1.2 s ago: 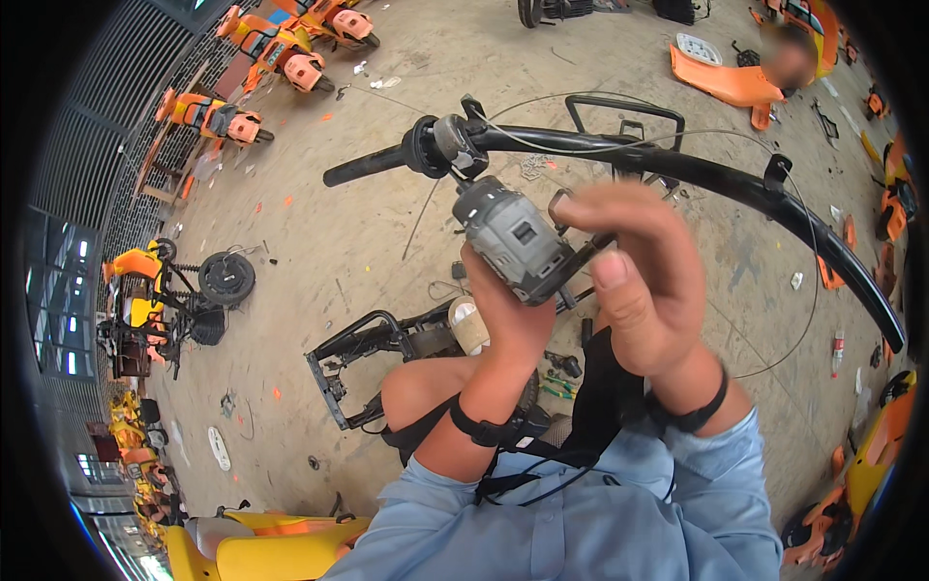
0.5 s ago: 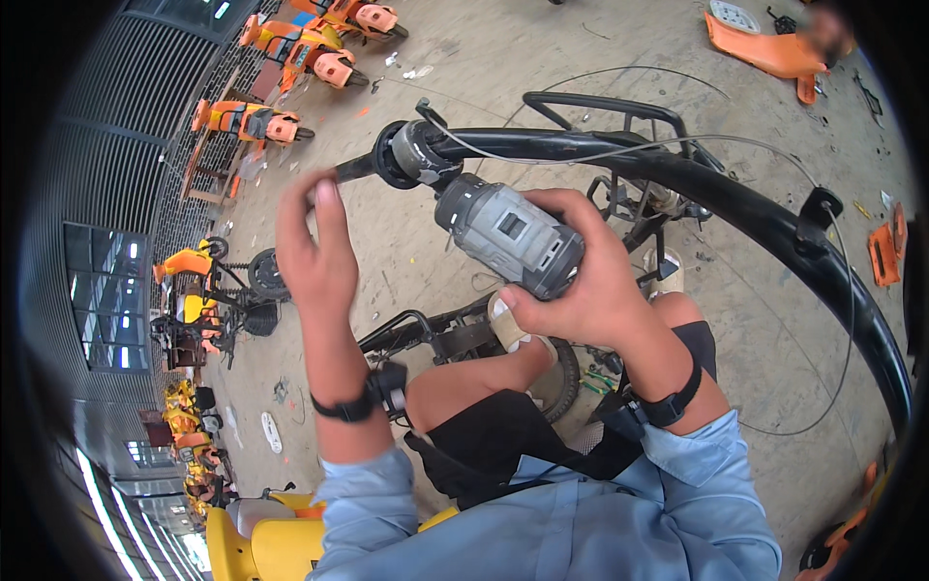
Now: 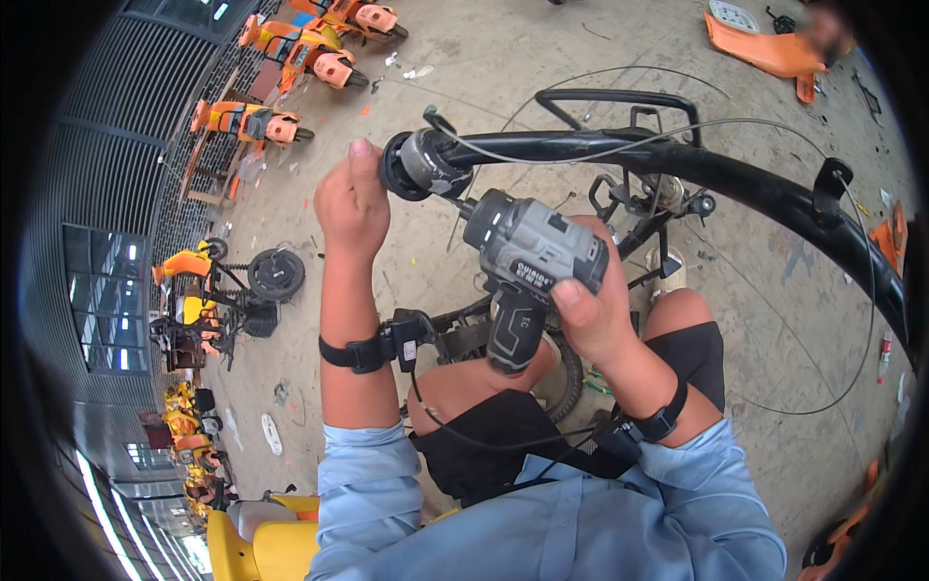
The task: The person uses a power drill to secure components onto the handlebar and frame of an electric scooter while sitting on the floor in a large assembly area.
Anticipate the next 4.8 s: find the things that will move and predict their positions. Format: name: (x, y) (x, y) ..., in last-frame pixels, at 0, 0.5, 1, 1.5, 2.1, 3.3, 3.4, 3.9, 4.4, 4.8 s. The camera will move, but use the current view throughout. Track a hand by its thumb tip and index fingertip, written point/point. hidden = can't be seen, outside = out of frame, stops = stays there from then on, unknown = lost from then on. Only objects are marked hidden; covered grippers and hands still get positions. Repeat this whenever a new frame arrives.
grey cordless power drill: (528, 261) (519, 259) (516, 256) (502, 272) (481, 287) (555, 309) (550, 308) (560, 306) (548, 308) (550, 308)
left hand: (359, 142)/(386, 171) (374, 139)/(394, 169) (377, 138)/(394, 170) (377, 136)/(394, 175) (375, 137)/(394, 170) (469, 186)/(435, 113) (473, 190)/(436, 113) (437, 188)/(433, 123) (436, 185)/(428, 130) (423, 186)/(418, 136)
right hand: (536, 299)/(546, 222) (506, 315)/(554, 221) (505, 260)/(540, 194) (530, 259)/(546, 207) (475, 314)/(534, 244) (553, 306)/(567, 277) (542, 312)/(555, 278) (548, 293)/(561, 268) (535, 297)/(547, 271) (537, 294)/(549, 272)

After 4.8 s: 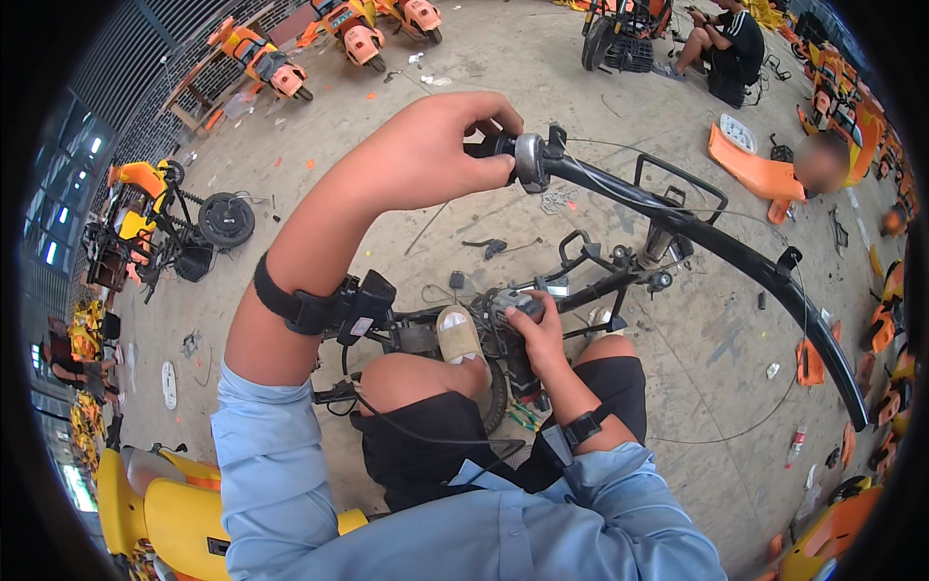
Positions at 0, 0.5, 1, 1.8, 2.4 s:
left hand: (500, 174)/(509, 133) (500, 176)/(501, 140) (486, 189)/(489, 168) (480, 191)/(487, 171) (485, 191)/(496, 174)
right hand: (510, 311)/(523, 295) (524, 301)/(534, 294) (534, 299)/(542, 294) (520, 304)/(532, 297) (519, 304)/(531, 298)

